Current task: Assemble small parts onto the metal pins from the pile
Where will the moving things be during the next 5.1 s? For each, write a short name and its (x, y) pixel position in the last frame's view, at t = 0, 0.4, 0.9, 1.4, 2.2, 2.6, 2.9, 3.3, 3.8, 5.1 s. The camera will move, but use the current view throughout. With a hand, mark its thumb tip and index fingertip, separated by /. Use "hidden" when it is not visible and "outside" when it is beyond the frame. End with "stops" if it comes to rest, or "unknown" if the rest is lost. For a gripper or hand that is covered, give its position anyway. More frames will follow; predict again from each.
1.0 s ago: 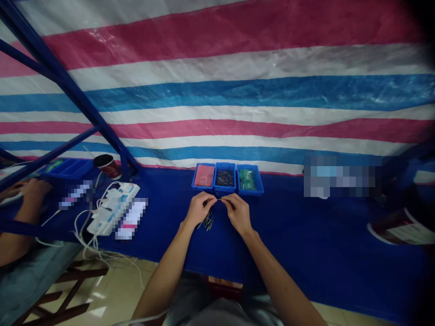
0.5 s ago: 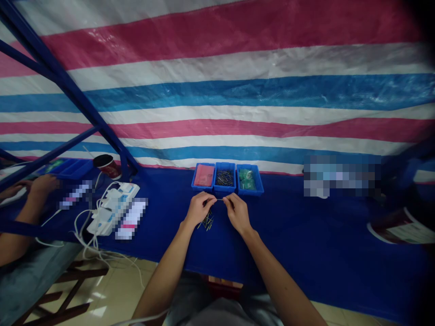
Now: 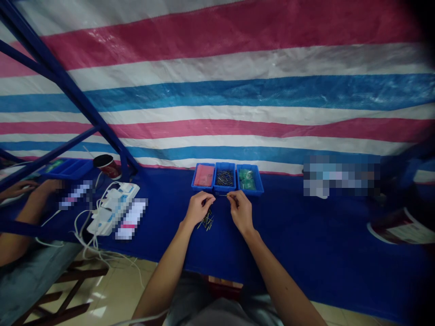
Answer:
thin metal pin: hidden hidden hidden hidden hidden hidden (216, 214) (218, 204) stops
right hand: (231, 196)/(227, 197) (231, 180)/(231, 176) (213, 218)/(215, 218) (207, 232)/(211, 227) (214, 221)/(215, 220) (215, 219)/(219, 215) (219, 214)/(221, 216) (223, 205)/(222, 207) (224, 202)/(222, 205) (223, 202)/(224, 210)

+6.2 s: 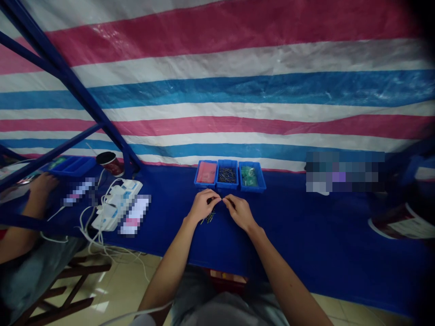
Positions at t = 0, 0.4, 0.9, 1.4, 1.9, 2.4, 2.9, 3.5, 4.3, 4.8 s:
left hand: (221, 199)/(222, 200) (221, 199)/(222, 200) (221, 197)/(221, 199) (222, 197)/(222, 199) (220, 197)/(220, 199) (221, 197)/(221, 199) (223, 199)/(222, 201) (222, 198)/(222, 202) (220, 196)/(216, 206) (220, 195)/(213, 206)

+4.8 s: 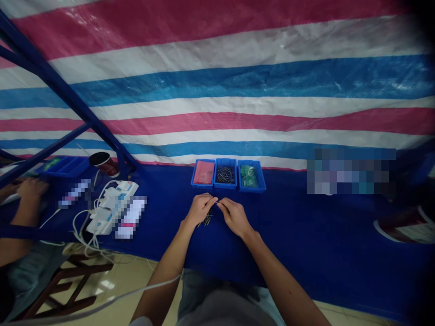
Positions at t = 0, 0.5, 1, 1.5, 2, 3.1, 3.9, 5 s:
thin metal pin: (217, 202) (219, 201) (218, 202) (218, 202) (231, 189) hidden hidden hidden
left hand: (217, 198)/(209, 209) (218, 199)/(219, 206) (218, 199)/(218, 207) (216, 198)/(211, 208) (206, 191)/(207, 202) (205, 190)/(205, 192) (207, 192)/(196, 203) (208, 192)/(199, 203)
right hand: (219, 204)/(219, 210) (222, 200)/(224, 213) (221, 200)/(221, 210) (222, 203)/(217, 204) (235, 193)/(232, 191) (212, 203)/(208, 197) (216, 202)/(210, 198) (213, 205)/(207, 202)

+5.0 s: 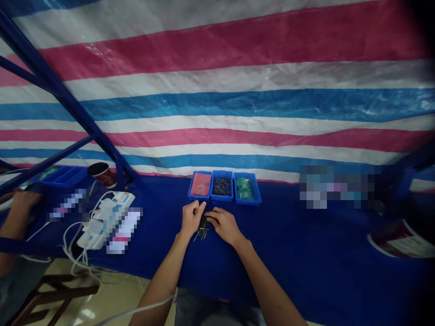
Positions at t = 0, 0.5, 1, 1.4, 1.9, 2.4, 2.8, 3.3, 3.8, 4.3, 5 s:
thin metal pin: hidden hidden hidden (209, 221) (212, 215) (215, 211) stops
left hand: (204, 204)/(195, 215) (203, 203)/(195, 214) (203, 203)/(195, 214) (203, 203)/(194, 214) (211, 208)/(210, 212) (214, 212)/(216, 213) (213, 211)/(213, 215) (215, 213)/(216, 215) (213, 211)/(213, 216) (212, 210)/(212, 217) (214, 212)/(215, 212)
right hand: (209, 218)/(203, 214) (210, 218)/(207, 217) (211, 217)/(207, 219) (212, 218)/(210, 221) (217, 214)/(215, 217) (217, 211)/(216, 212) (218, 211)/(214, 217) (218, 209)/(222, 223) (216, 212)/(216, 220) (217, 213)/(215, 218) (217, 212)/(215, 214)

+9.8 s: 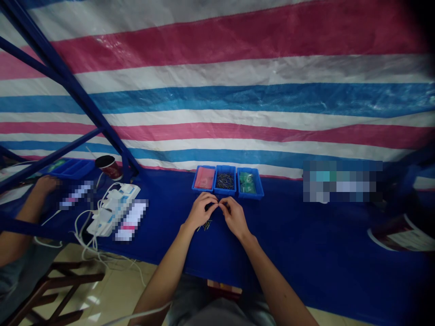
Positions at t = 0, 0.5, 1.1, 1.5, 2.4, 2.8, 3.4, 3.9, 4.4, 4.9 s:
right hand: (222, 204)/(219, 206) (222, 203)/(220, 207) (222, 202)/(221, 209) (222, 202)/(224, 213) (223, 203)/(220, 206) stops

